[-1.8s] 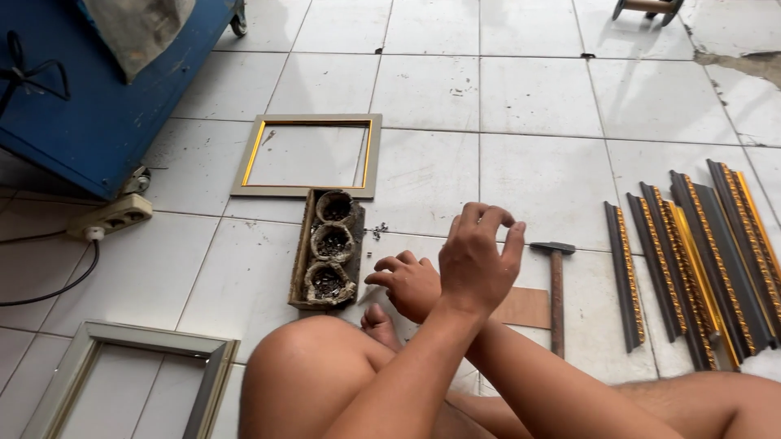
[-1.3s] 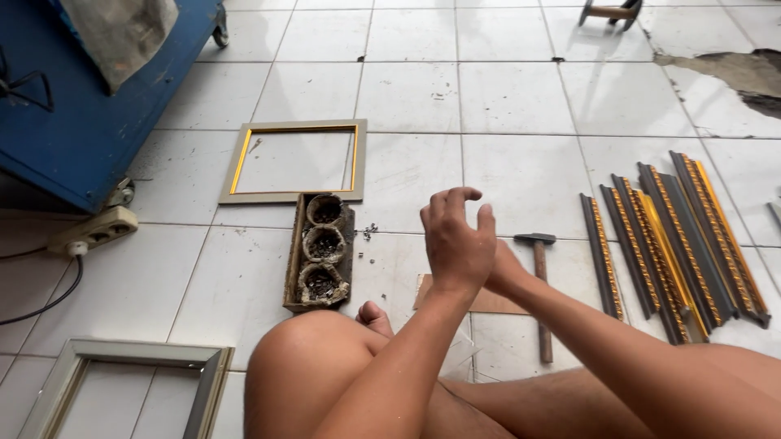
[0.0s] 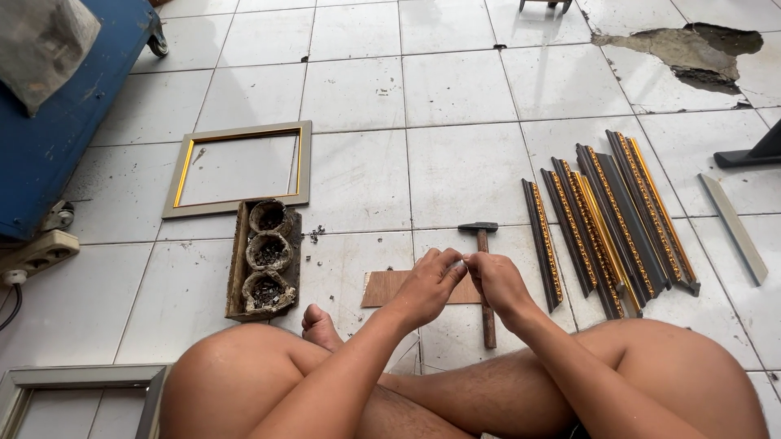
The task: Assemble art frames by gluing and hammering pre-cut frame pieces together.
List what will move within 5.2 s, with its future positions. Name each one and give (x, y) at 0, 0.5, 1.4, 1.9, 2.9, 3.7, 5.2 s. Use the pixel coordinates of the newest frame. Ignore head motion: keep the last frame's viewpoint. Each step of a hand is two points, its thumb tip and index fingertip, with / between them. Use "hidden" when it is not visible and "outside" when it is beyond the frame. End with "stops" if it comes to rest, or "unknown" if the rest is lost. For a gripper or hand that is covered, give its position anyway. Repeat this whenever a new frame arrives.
small white glue bottle: (461, 261) (452, 257) (432, 262) (435, 262) (471, 261) (504, 265) (507, 274)
left hand: (461, 259)/(464, 266) (454, 256)/(453, 265) (448, 267)/(443, 259) (453, 268)/(445, 260) (462, 265)/(458, 258) (456, 264)/(450, 255) (445, 235)/(448, 266)
right hand: (468, 257)/(478, 274) (467, 250)/(479, 268) (457, 259)/(451, 244) (457, 255)/(458, 234) (477, 248)/(475, 239) (500, 281)/(498, 271) (642, 240)/(645, 239)

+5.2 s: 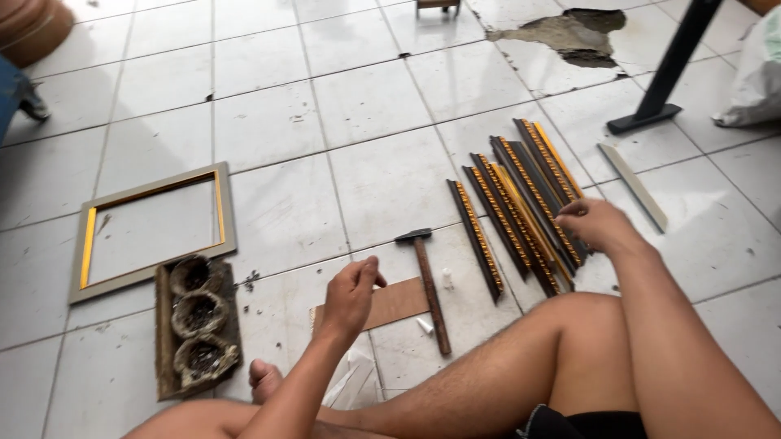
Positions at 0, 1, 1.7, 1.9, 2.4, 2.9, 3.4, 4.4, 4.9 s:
long gray frame strip with gold edge: hidden hidden (309, 253) (309, 257) (301, 261) (302, 260) (302, 259) (282, 263) (326, 268)
short gray frame strip with gold edge: hidden hidden hidden hidden hidden (554, 187) (546, 195) (392, 221) (389, 253)
black frame strip with ornate gold trim: (550, 173) (550, 173) (556, 173) (550, 171) (558, 181) (564, 183) stops
left hand: (372, 257)/(383, 287) (374, 259)/(379, 257) (328, 245)/(335, 264) (328, 249)/(334, 269) (320, 251)/(326, 272) (322, 250)/(328, 271) (322, 250)/(328, 271) (315, 269)/(286, 275) (338, 274)/(310, 274)
right hand: (554, 218)/(557, 215) (487, 211)/(483, 229) (572, 206)/(573, 200) (556, 224)/(558, 208) (556, 228)/(555, 214) (560, 219)/(564, 201) (560, 229)/(568, 215) (380, 264)/(384, 272) (370, 282)/(377, 287)

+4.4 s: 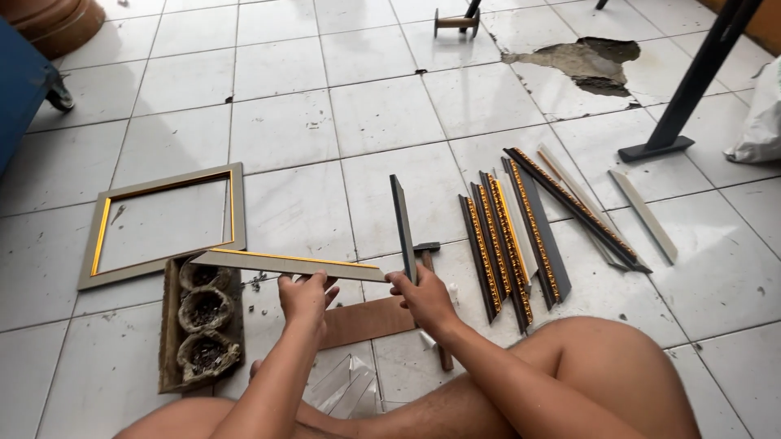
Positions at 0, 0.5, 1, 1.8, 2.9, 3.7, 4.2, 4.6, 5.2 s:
small white glue bottle: (451, 294) (451, 294) hidden hidden (250, 331) stops
wooden-handled hammer: (431, 274) (431, 274) (431, 274) (431, 274) (431, 274) (430, 309) (390, 371) (391, 384) (403, 378)
long gray frame strip with gold edge: (290, 265) (333, 273) (324, 266) stops
short gray frame strip with gold edge: (404, 232) (394, 263) (416, 253) (334, 284) (286, 245) (315, 269) (317, 277) (336, 284) (356, 296)
left hand: (323, 273)/(294, 276) (345, 280)/(316, 278) (381, 327)/(372, 304) (339, 254)/(352, 271) (255, 204)/(311, 212) (307, 235)/(331, 242) (310, 242)/(328, 251) (347, 277)/(346, 260) (360, 296)/(373, 284)
right hand: (389, 273)/(392, 281) (377, 290)/(384, 296) (394, 274)/(392, 283) (430, 271)/(434, 256) (246, 344)/(252, 328) (423, 309)/(441, 293) (415, 371)/(417, 370) (405, 384)/(419, 376) (421, 295)/(420, 259)

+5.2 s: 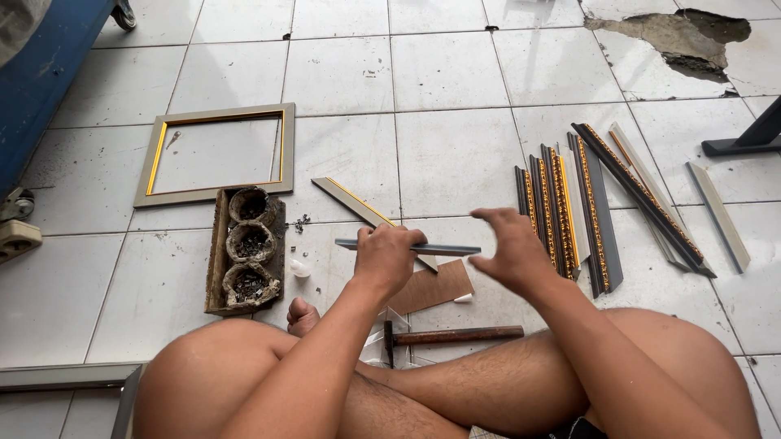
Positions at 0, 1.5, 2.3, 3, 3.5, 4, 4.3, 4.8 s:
small white glue bottle: (299, 268) (299, 268) (299, 268) (486, 243) (497, 237) stops
short gray frame strip with gold edge: (410, 248) (457, 210) stops
left hand: (408, 251)/(422, 241) (414, 254)/(412, 235) (428, 201)/(420, 244) (405, 192)/(399, 216) (412, 242)/(408, 245) (409, 257)/(416, 240) (417, 262)/(420, 236) (421, 257)/(424, 244)
right hand: (472, 259)/(475, 222) (444, 249)/(443, 273) (316, 274)/(318, 246) (476, 249)/(484, 235) (489, 251)/(495, 240) (461, 271)/(472, 278) (450, 248)/(449, 271) (443, 244)/(440, 265)

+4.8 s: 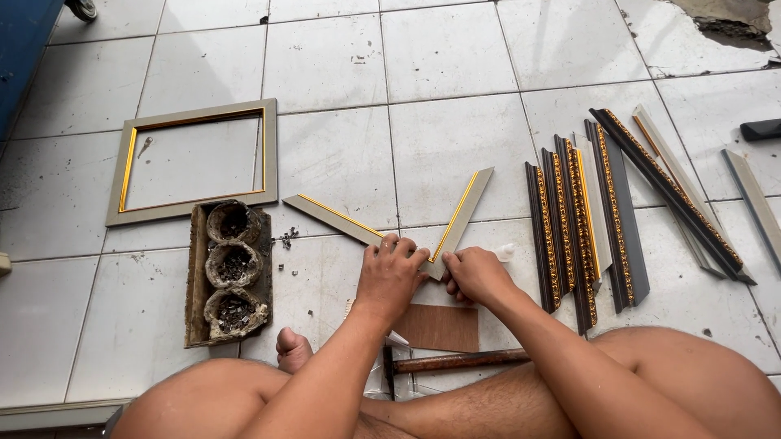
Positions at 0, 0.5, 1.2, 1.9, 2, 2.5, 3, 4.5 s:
small white glue bottle: (504, 252) (504, 252) (504, 252) (504, 252) (504, 252) (504, 252) (504, 252) (460, 297)
left hand: (423, 274)/(426, 258) (422, 275)/(426, 259) (420, 273)/(423, 259) (422, 274)/(438, 259) (424, 272)/(444, 260) (425, 273)/(445, 271) stops
right hand: (447, 259)/(445, 282) (446, 259)/(445, 280) (443, 259)/(443, 280) (441, 266)/(446, 280) (441, 271)/(445, 281) (471, 281)/(473, 274) (518, 273)/(526, 245) (461, 314)/(477, 305)

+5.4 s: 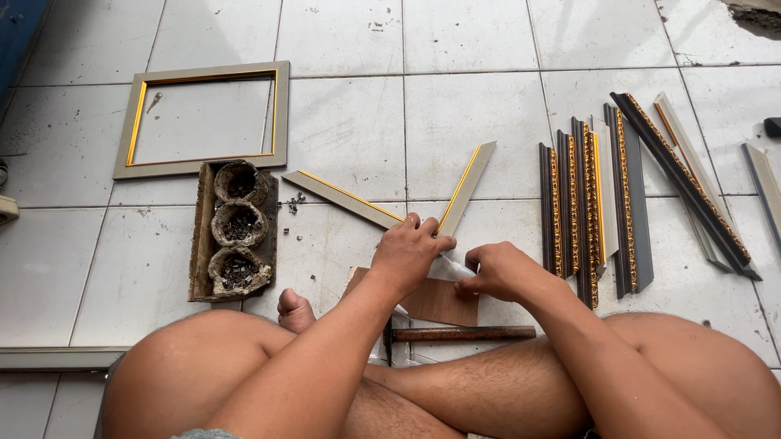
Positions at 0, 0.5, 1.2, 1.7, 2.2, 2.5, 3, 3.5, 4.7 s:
small white glue bottle: (459, 268) (457, 268) (456, 267) (459, 265) (458, 265) (459, 265) (465, 269) (491, 223) hidden
right hand: (460, 282)/(476, 279) (459, 279)/(474, 280) (458, 276)/(475, 281) (453, 273)/(478, 278) (452, 273)/(477, 278) (453, 273)/(476, 278) (466, 279)/(484, 280) (488, 226)/(491, 214) (488, 255)/(468, 257)

